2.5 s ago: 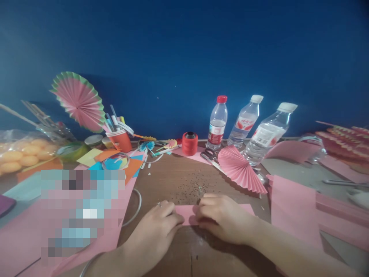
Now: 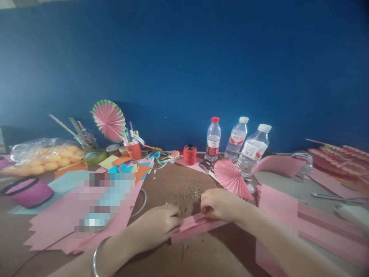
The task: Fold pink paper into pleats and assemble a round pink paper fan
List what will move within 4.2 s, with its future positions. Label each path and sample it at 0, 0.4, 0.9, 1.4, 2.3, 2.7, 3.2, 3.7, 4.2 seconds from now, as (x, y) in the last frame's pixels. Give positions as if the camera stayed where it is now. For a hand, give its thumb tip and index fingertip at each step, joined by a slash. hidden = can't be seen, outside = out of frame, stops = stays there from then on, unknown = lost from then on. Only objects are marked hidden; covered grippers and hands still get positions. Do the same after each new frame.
creased pink paper strip: (199, 225) (194, 226) (194, 229) (195, 231) (190, 227) (187, 229) (193, 225) stops
left hand: (178, 226)/(181, 229) (181, 217)/(183, 220) (181, 221)/(186, 223) (180, 230)/(180, 233) (182, 219)/(186, 220) (181, 221)/(185, 221) (164, 201)/(172, 197) (106, 188)/(122, 179) (106, 185)/(121, 176)
right hand: (206, 215)/(204, 216) (199, 213)/(199, 216) (198, 216)/(200, 219) (202, 218)/(205, 223) (193, 215)/(198, 222) (195, 214)/(196, 224) (197, 208)/(198, 216) (200, 213)/(199, 214) (200, 208)/(198, 214)

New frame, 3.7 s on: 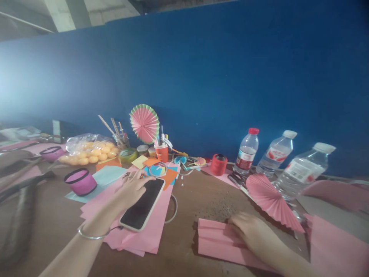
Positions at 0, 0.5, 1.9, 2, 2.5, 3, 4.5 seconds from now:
creased pink paper strip: (231, 242) (230, 242) (234, 244) (235, 245) (235, 250) (233, 246) (230, 225)
left hand: (142, 186)/(155, 179) (143, 184)/(155, 176) (223, 223)/(229, 224) (226, 224)/(230, 225) (224, 228)/(228, 230) (221, 223)/(222, 223) (202, 199)/(202, 204)
right hand: (236, 231)/(234, 232) (237, 226)/(233, 232) (234, 227)/(234, 230) (233, 226)/(235, 233) (233, 228)/(243, 242) (236, 226)/(237, 235) (241, 211)/(241, 217)

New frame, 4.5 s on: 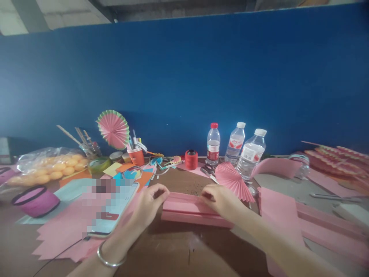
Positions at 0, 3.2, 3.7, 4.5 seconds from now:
creased pink paper strip: (193, 211) (194, 225) (192, 233) (188, 233)
left hand: (168, 193)/(169, 198) (177, 213)/(181, 216) (177, 211)/(180, 218) (169, 217)/(175, 223)

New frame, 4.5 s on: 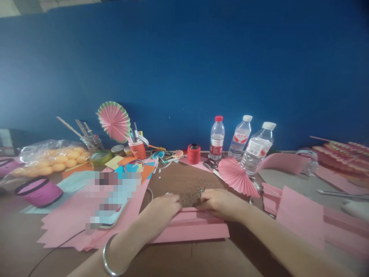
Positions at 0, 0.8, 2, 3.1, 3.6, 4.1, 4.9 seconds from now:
creased pink paper strip: (190, 225) (189, 227) (188, 197) (187, 201) (189, 201) (200, 196) (200, 193)
left hand: (171, 210)/(177, 216) (165, 218)/(169, 221) (183, 209)/(187, 212) (145, 229)/(161, 227) (172, 213)/(177, 219) (187, 212)/(189, 216) (187, 209)/(190, 211)
right hand: (205, 209)/(197, 211) (213, 211)/(218, 214) (205, 207)/(199, 208) (218, 215)/(219, 217) (214, 221)/(216, 212) unknown

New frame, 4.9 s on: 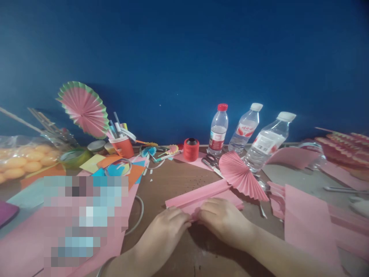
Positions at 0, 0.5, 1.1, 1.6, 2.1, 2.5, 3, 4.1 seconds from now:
creased pink paper strip: (201, 202) (208, 207) (207, 212) (209, 219) (208, 219) (212, 215) stops
left hand: (186, 223)/(190, 225) (188, 231)/(192, 238) (175, 248)/(181, 248) (180, 252)/(185, 243) (176, 245)/(180, 246) (184, 265)/(185, 261) (178, 269)/(187, 257) (171, 265)/(186, 255)
right hand: (201, 220)/(199, 221) (204, 226)/(199, 230) (197, 240)/(193, 244) (195, 241)/(192, 245) (195, 240)/(192, 243) (199, 246)/(199, 252) (202, 243)/(212, 257) (200, 240)/(198, 246)

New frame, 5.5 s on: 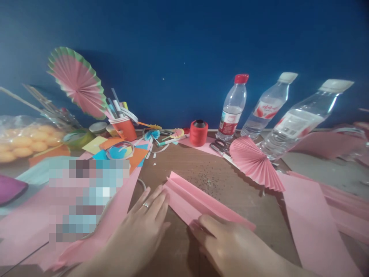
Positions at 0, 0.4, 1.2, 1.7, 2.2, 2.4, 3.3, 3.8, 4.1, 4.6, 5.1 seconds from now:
creased pink paper strip: (202, 208) (202, 207) (200, 207) (198, 194) (199, 191) (199, 192) (195, 194) stops
left hand: (165, 217)/(170, 200) (165, 228)/(177, 207) (176, 240)/(181, 206) (185, 192)/(180, 174) unknown
right hand: (207, 245)/(195, 231) (201, 245)/(199, 242) (216, 253)/(210, 250) (199, 272)/(192, 241) (204, 261)/(192, 247) (204, 261)/(202, 252) (208, 254)/(204, 252) (211, 252)/(202, 248) (207, 257)/(185, 233) (200, 247)/(192, 238) (204, 242)/(196, 239)

